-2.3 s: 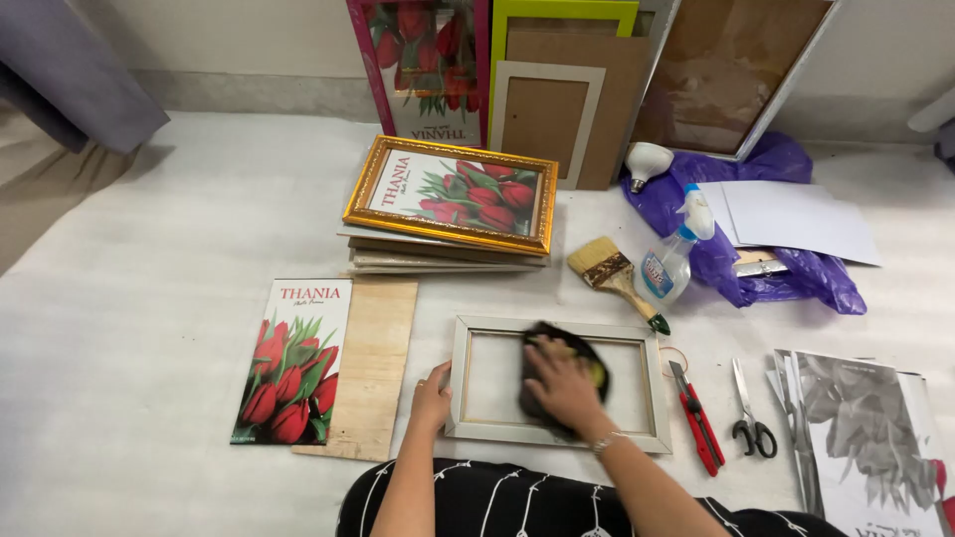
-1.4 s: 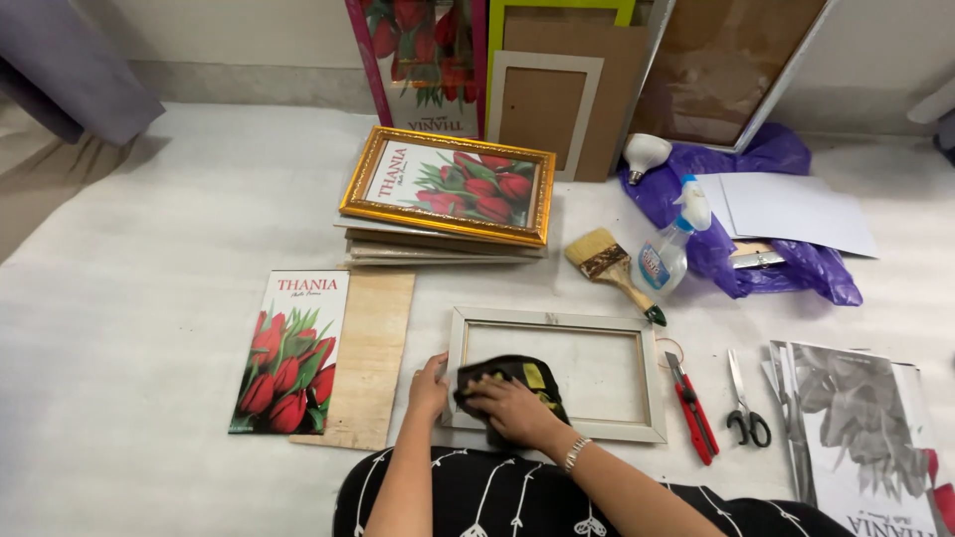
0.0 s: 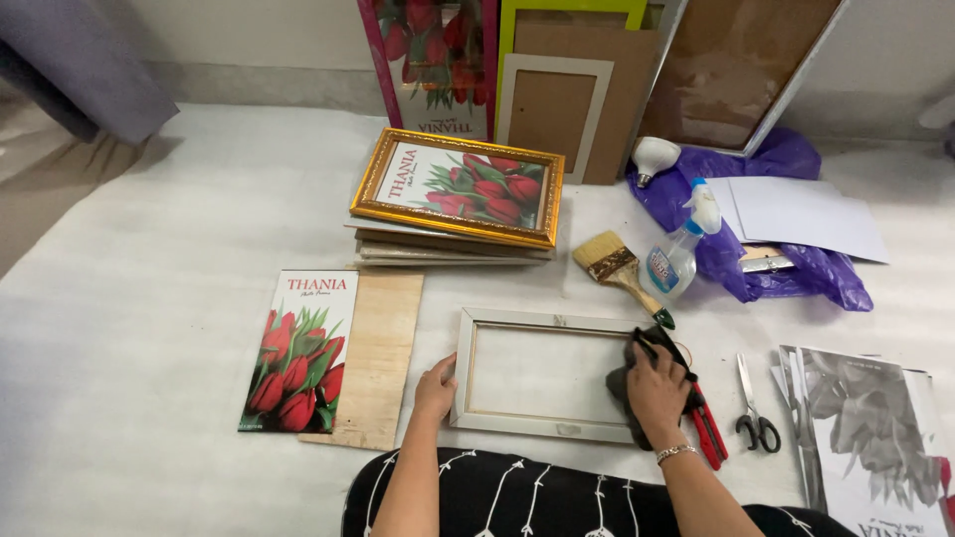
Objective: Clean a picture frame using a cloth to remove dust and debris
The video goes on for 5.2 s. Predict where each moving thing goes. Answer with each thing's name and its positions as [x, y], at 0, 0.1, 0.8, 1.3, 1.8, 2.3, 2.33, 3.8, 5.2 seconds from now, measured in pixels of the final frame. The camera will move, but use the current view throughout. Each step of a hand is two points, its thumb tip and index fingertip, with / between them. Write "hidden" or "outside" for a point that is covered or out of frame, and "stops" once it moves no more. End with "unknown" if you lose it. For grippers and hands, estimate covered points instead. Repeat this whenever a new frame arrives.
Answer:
black and yellow cloth: [649, 383] [646, 383] [578, 365] [563, 367] [550, 364] [591, 373] [579, 371] [534, 396] [666, 415]
right hand: [637, 370]/[636, 347] [630, 369]/[637, 347] [552, 362]/[553, 334] [550, 352]/[567, 331] [539, 357]/[538, 332] [579, 358]/[595, 338] [567, 357]/[582, 336] [517, 398]/[501, 387] [652, 418]/[635, 415]

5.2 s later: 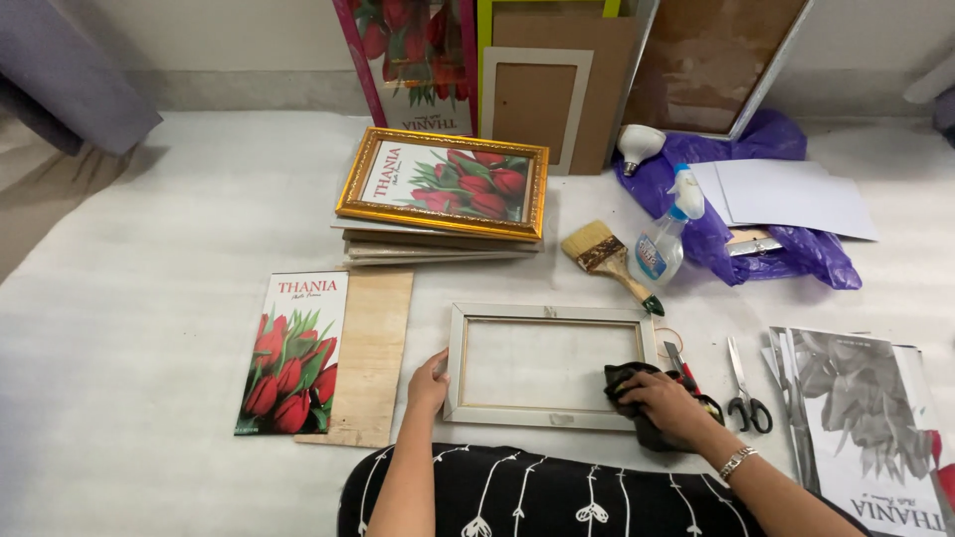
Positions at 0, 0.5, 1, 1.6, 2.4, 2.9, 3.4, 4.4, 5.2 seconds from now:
black and yellow cloth: [657, 403] [517, 394] [616, 395] [553, 392] [640, 390] [504, 379] [641, 381] [646, 373] [540, 364]
right hand: [643, 407]/[626, 404] [486, 399]/[480, 404] [591, 397]/[584, 407] [532, 401]/[515, 400] [621, 394]/[602, 393] [484, 382]/[471, 379] [616, 373]/[609, 370] [635, 356]/[631, 337] [535, 350]/[524, 331]

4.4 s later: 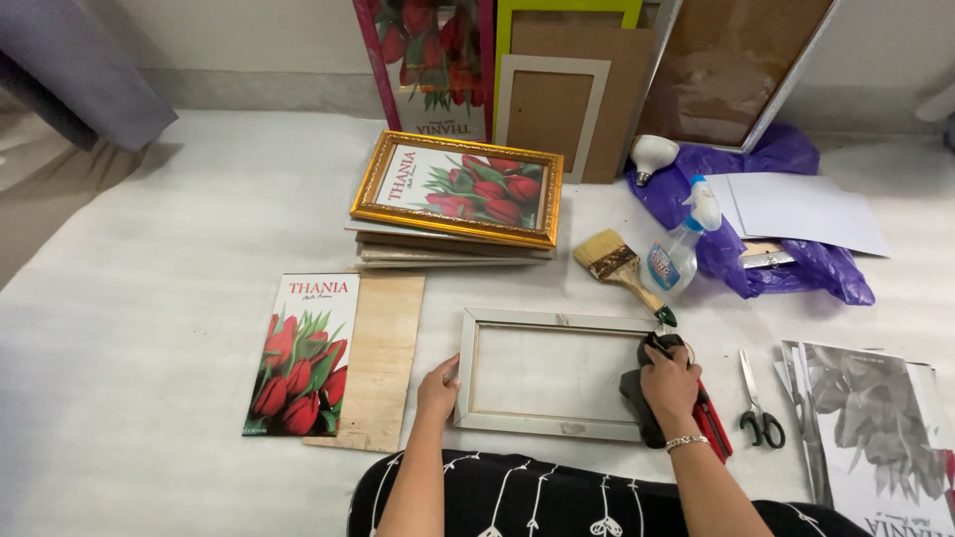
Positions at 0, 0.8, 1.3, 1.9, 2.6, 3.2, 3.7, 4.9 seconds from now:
black and yellow cloth: [660, 386] [553, 374] [638, 378] [639, 380] [574, 371] [570, 369] [617, 370] [639, 381]
left hand: [459, 381]/[458, 358] [456, 382]/[456, 357] [475, 345]/[462, 346] [458, 342]/[449, 335] [377, 346]/[336, 350] [398, 347]/[397, 342] [458, 368]/[451, 345] [465, 391]/[452, 343]
right hand: [649, 368]/[644, 349] [548, 359]/[537, 340] [633, 362]/[630, 340] [634, 362]/[630, 340] [568, 353]/[571, 334] [566, 353]/[561, 332] [617, 344]/[627, 336] [635, 356]/[644, 340]

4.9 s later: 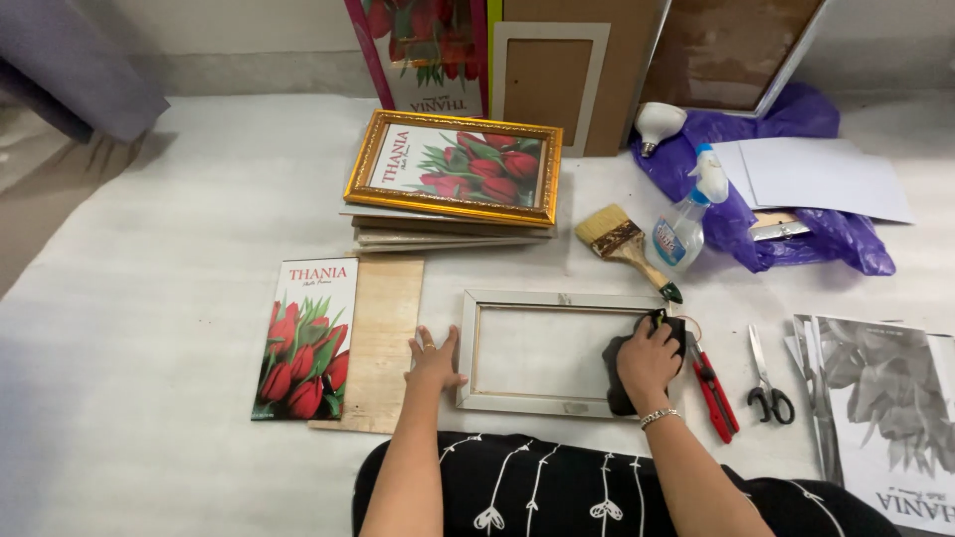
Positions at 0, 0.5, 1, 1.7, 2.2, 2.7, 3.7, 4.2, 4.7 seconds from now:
black and yellow cloth: [642, 362] [498, 353] [649, 363] [536, 361] [605, 376] [554, 380] [576, 392] [607, 396] [554, 392]
right hand: [638, 338]/[647, 321] [479, 343]/[477, 315] [635, 345]/[646, 324] [518, 363]/[505, 349] [588, 364]/[577, 344] [538, 377]/[522, 371] [556, 389]/[547, 396] [581, 397]/[574, 402] [531, 395]/[521, 398]

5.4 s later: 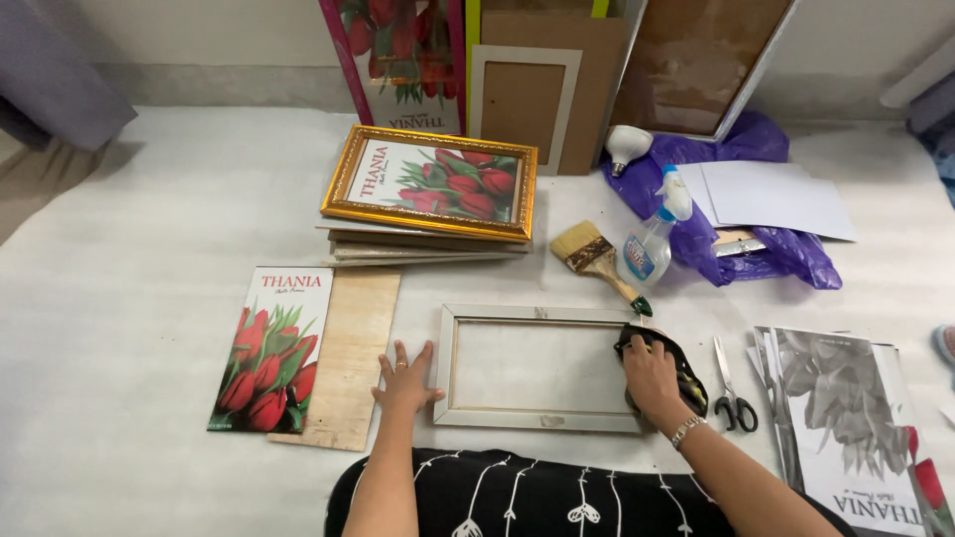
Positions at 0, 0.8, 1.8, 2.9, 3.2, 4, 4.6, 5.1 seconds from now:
black and yellow cloth: [660, 371] [632, 379] [586, 336] [529, 368] [518, 390] [497, 394] [489, 375] [488, 343]
right hand: [637, 362]/[634, 360] [615, 373]/[593, 365] [560, 328]/[550, 317] [500, 366]/[493, 356] [492, 392]/[482, 387] [474, 397]/[459, 391] [468, 378]/[452, 363] [463, 334]/[457, 322]

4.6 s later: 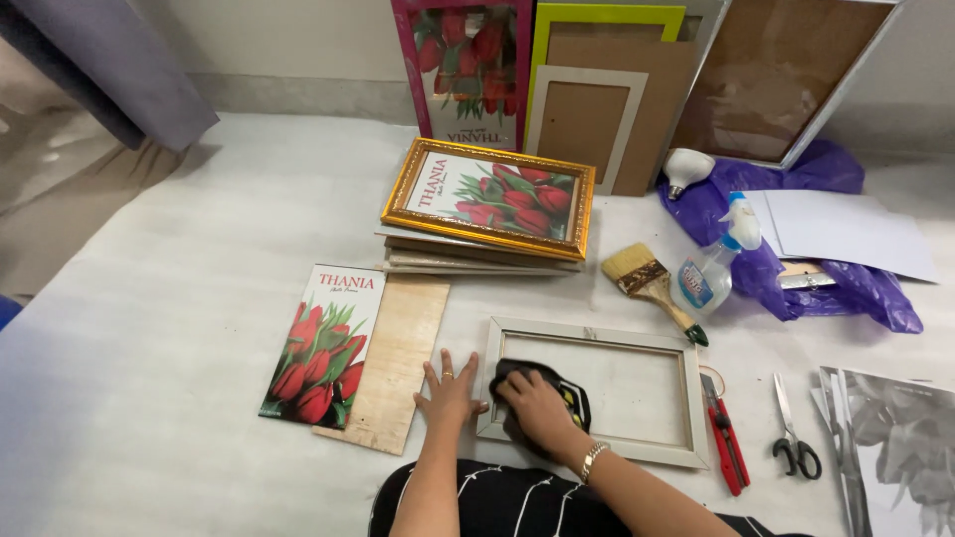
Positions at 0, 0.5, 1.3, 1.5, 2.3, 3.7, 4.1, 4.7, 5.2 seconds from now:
black and yellow cloth: [539, 401] [537, 367] [662, 407] [643, 400] [661, 423] [644, 436] [531, 419] [676, 453] [533, 427]
right hand: [517, 402]/[500, 386] [512, 355]/[506, 343] [663, 375]/[676, 376] [642, 375]/[653, 370] [650, 400]/[645, 387] [625, 415]/[618, 404] [510, 403]/[500, 398] [661, 443]/[646, 426] [506, 414]/[502, 416]

